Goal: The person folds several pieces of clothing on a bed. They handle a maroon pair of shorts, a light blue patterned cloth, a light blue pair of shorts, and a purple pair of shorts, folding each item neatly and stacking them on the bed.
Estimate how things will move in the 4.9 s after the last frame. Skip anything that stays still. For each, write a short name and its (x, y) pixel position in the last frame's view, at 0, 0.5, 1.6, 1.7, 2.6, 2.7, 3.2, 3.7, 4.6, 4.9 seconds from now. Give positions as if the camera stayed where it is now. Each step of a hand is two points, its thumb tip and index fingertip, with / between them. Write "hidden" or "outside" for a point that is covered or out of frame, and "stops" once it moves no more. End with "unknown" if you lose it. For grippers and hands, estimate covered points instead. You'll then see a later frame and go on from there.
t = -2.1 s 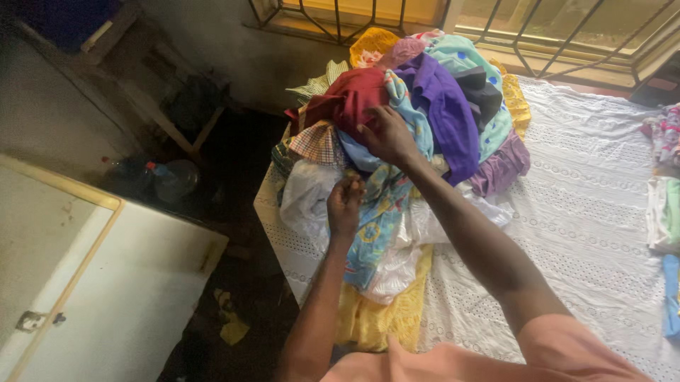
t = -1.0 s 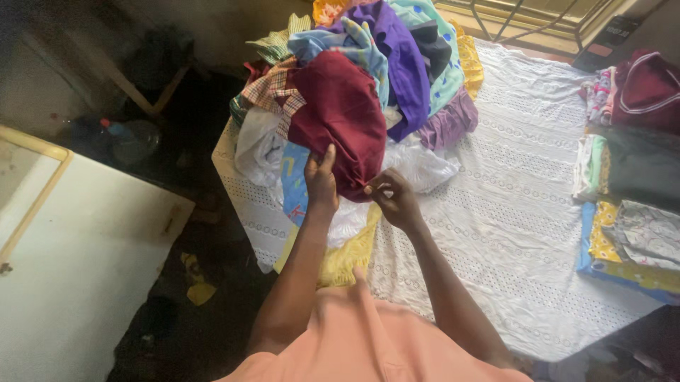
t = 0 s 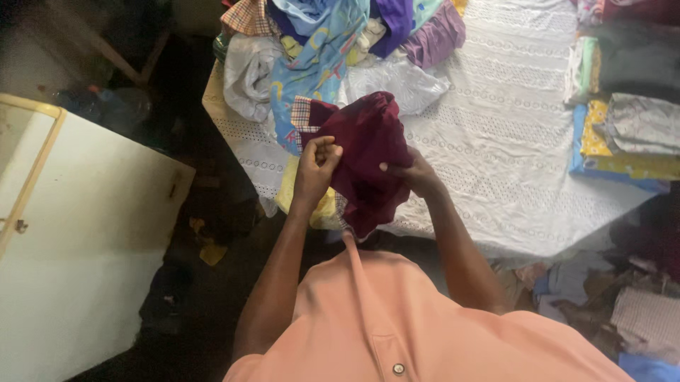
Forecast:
maroon shorts with plaid trim: (367, 157) (393, 244) (478, 327) (472, 319) (541, 349) (532, 333) (530, 337) (509, 328) (493, 301) (508, 270)
left hand: (341, 150)/(334, 140) (380, 204)/(387, 177) (500, 335)/(487, 321) (501, 344)/(493, 325) (473, 308)/(491, 282) (479, 302)/(494, 289) (486, 288)/(491, 282) (476, 280)/(496, 282) (454, 273)/(435, 258) (468, 240)/(449, 226)
right hand: (383, 167)/(379, 148) (404, 253)/(403, 229) (503, 328)/(488, 308) (491, 326)/(484, 301) (563, 342)/(562, 328) (561, 342)/(561, 327) (573, 346)/(581, 331) (574, 359)/(564, 333) (563, 308)/(568, 295) (582, 271)/(589, 263)

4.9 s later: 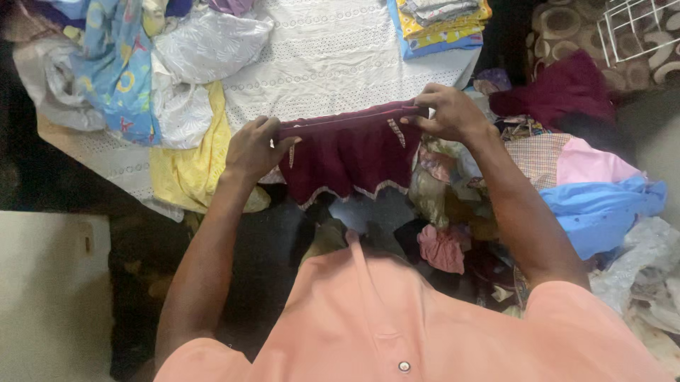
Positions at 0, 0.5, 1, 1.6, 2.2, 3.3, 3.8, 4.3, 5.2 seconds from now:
maroon shorts with plaid trim: (346, 152) (335, 89) (325, 55) (313, 53) (307, 45) (301, 62) (302, 61) (315, 67) (272, 61)
left hand: (297, 141)/(277, 136) (279, 48)/(270, 38) outside (256, 23)/(246, 24) (255, 49)/(243, 49) (229, 113)/(219, 105) (300, 123)/(294, 110) (320, 128)/(307, 112) (270, 85)/(277, 89)
right hand: (404, 123)/(411, 114) (401, 24)/(394, 15) outside outside outside (299, 117)/(309, 119) (364, 88)/(370, 85) (392, 76)/(405, 74) (272, 43)/(279, 30)

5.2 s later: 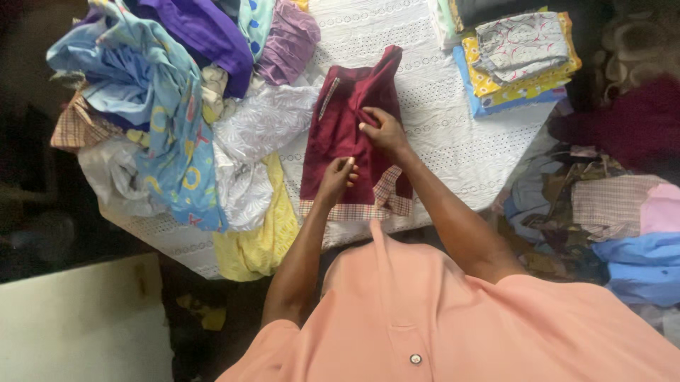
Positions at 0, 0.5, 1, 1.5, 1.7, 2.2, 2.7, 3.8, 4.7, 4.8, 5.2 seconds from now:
maroon shorts with plaid trim: (356, 138) (349, 130) (348, 136) (349, 139) (352, 142) (365, 147) (345, 128) (384, 160) (374, 148) (371, 134) (372, 124)
left hand: (352, 160)/(355, 160) (316, 136)/(309, 132) (304, 154)/(300, 159) (317, 178)/(304, 175) (325, 178)/(324, 172) (361, 175)/(357, 162) (367, 164)/(365, 146) (346, 160)/(341, 156) (350, 95)/(349, 88) (346, 83)/(345, 70) (338, 88)/(339, 79)
right hand: (363, 127)/(366, 110) (308, 162)/(309, 151) (388, 176)/(397, 176) (376, 195)/(389, 189) (388, 194)/(390, 191) (386, 166)/(394, 149) (365, 93)/(333, 100) (418, 174)/(417, 168) (384, 90)/(388, 86) (388, 79)/(390, 69) (406, 80)/(397, 64)

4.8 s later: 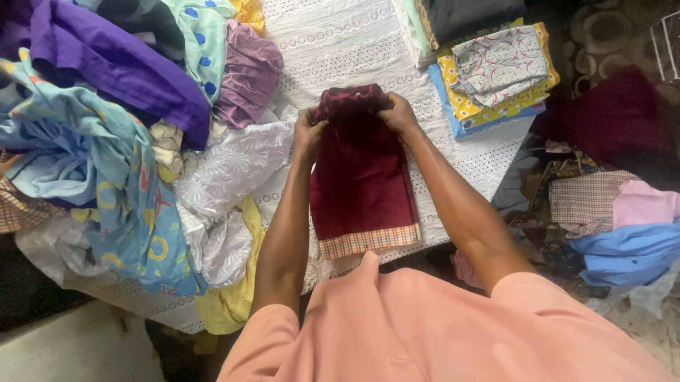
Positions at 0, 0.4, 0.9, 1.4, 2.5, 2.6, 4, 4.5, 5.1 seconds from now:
maroon shorts with plaid trim: (361, 175) (363, 171) (359, 189) (360, 194) (368, 199) (379, 203) (512, 7) outside outside
left hand: (327, 122)/(325, 108) (321, 137)/(321, 127) (329, 214)/(327, 206) (335, 189)/(322, 175) (368, 229)/(343, 218) (375, 234)/(357, 219) (523, 22)/(502, 8) outside outside
right hand: (374, 114)/(374, 102) (396, 124)/(386, 108) (406, 200)/(406, 193) (393, 190)/(411, 175) (409, 220)/(424, 206) (419, 223)/(421, 211) (612, 9)/outside outside outside

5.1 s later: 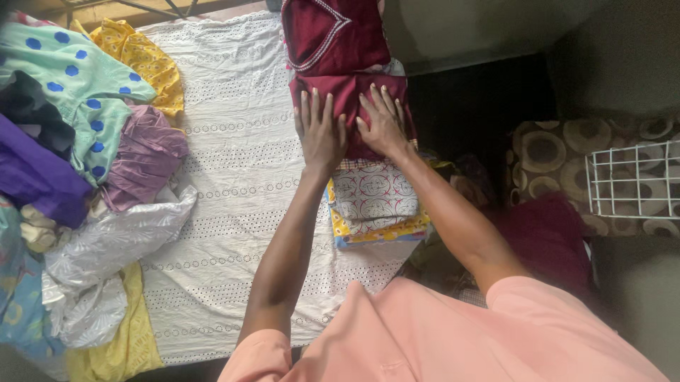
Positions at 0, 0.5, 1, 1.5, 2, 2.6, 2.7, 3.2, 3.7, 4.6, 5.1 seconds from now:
light blue alphabet-print cloth: (19, 286) (19, 286) (19, 286) (19, 286) (19, 286) (19, 286) (19, 286) (10, 266) (13, 215) (95, 317) outside
left hand: (340, 118)/(325, 94) (340, 152)/(324, 134) (263, 306)/(251, 298) (240, 361)/(224, 350) (199, 362)/(196, 349) (137, 350)/(136, 340) (115, 342)/(116, 331) outside outside (14, 379)/(30, 361) outside
right hand: (358, 121)/(362, 94) (351, 133)/(358, 113) (269, 289)/(266, 277) (247, 350)/(248, 340) (210, 354)/(209, 344) (137, 346)/(141, 339) (118, 339)/(122, 331) outside outside (69, 370)/(64, 351) outside

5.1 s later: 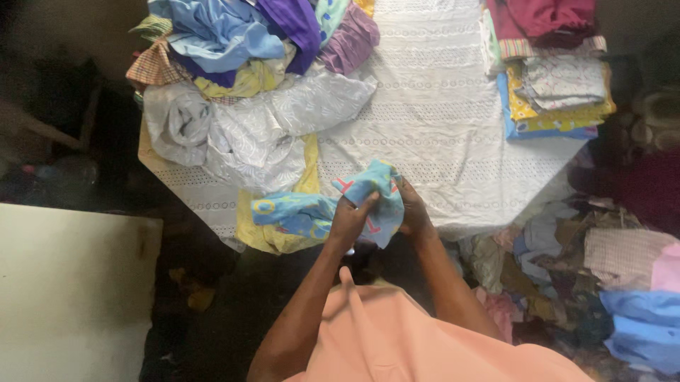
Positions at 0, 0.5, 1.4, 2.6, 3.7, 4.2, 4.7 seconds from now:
light blue alphabet-print cloth: (345, 207) (403, 226) (488, 315) (460, 284) (449, 269) (426, 228) (432, 210)
left hand: (376, 195)/(377, 187) (422, 216)/(426, 213) (470, 278)/(466, 242) (481, 299)/(470, 282) (362, 269)/(363, 263) (347, 215)/(347, 209) (343, 202)/(341, 193)
right hand: (397, 180)/(381, 174) (460, 253)/(462, 222) (527, 322)/(550, 287) (498, 296)/(498, 286) (588, 268)/(589, 257) (566, 210)/(566, 206) (571, 185)/(570, 180)

